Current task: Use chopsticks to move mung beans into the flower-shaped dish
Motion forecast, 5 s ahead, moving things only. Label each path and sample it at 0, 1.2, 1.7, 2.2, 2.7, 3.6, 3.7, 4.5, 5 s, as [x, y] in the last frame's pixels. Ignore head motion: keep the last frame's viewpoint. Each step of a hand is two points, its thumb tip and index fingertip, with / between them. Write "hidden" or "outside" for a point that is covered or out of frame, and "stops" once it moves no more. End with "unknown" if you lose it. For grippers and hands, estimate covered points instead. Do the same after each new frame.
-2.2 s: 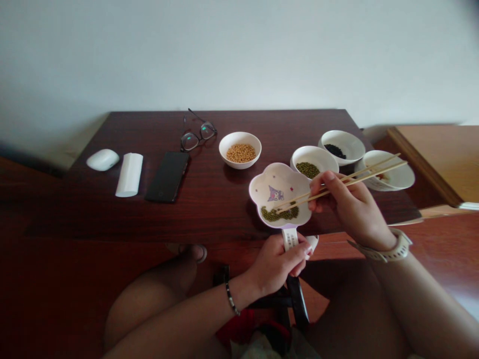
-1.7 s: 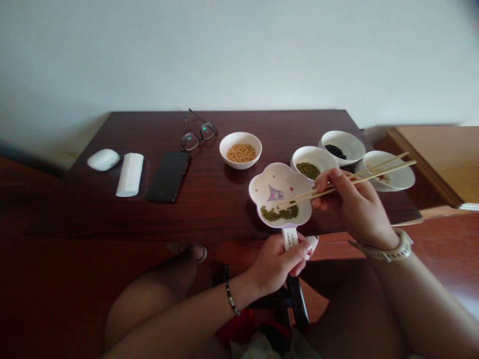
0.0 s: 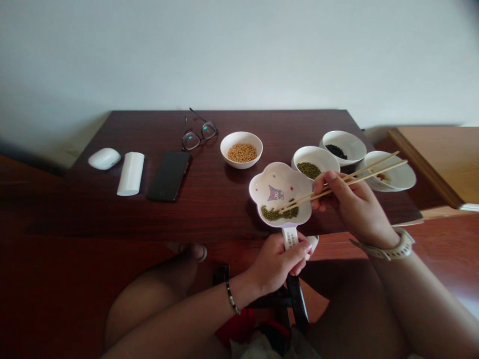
pair of wooden chopsticks: [341, 183] [354, 181] [338, 187] [349, 181] [398, 163] [347, 181] [348, 181] [350, 181] [389, 166]
right hand: [328, 173]/[316, 192] [344, 166]/[329, 186] [322, 175]/[313, 195] [339, 167]/[325, 187] [410, 147]/[389, 161] [333, 172]/[323, 190] [333, 171]/[324, 190] [336, 169]/[326, 187] [391, 148]/[376, 163]

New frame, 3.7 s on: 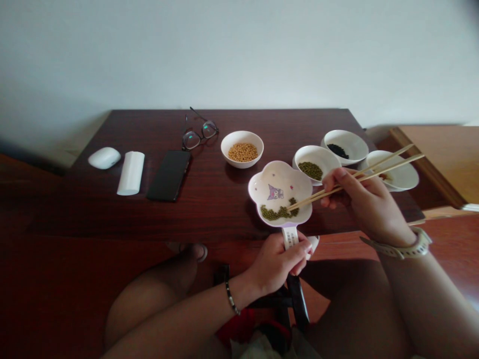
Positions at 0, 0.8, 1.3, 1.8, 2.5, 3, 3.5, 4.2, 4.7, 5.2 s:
pair of wooden chopsticks: [352, 181] [353, 180] [394, 165] [367, 176] [373, 179] [374, 178] [395, 169] [367, 176] [359, 179] [355, 180]
right hand: [336, 170]/[327, 189] [339, 168]/[329, 186] [395, 147]/[380, 162] [351, 163]/[340, 182] [344, 171]/[333, 190] [349, 168]/[336, 188] [402, 149]/[383, 168] [347, 166]/[336, 185] [339, 169]/[329, 189] [337, 171]/[327, 189]

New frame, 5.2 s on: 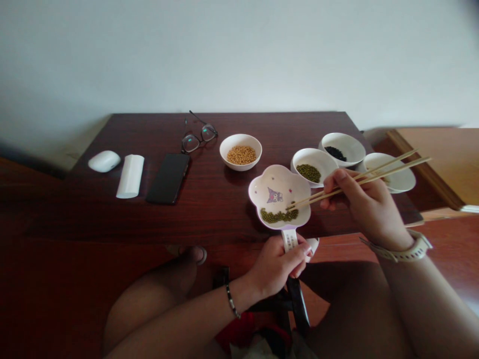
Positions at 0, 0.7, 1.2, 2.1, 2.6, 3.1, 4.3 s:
pair of wooden chopsticks: [353, 182] [354, 182] [348, 186] [347, 186] [363, 179] [378, 180] [370, 180]
right hand: [336, 173]/[326, 191] [337, 173]/[326, 192] [328, 177]/[318, 197] [329, 178]/[319, 197] [349, 165]/[337, 184] [352, 168]/[338, 188] [347, 170]/[335, 189]

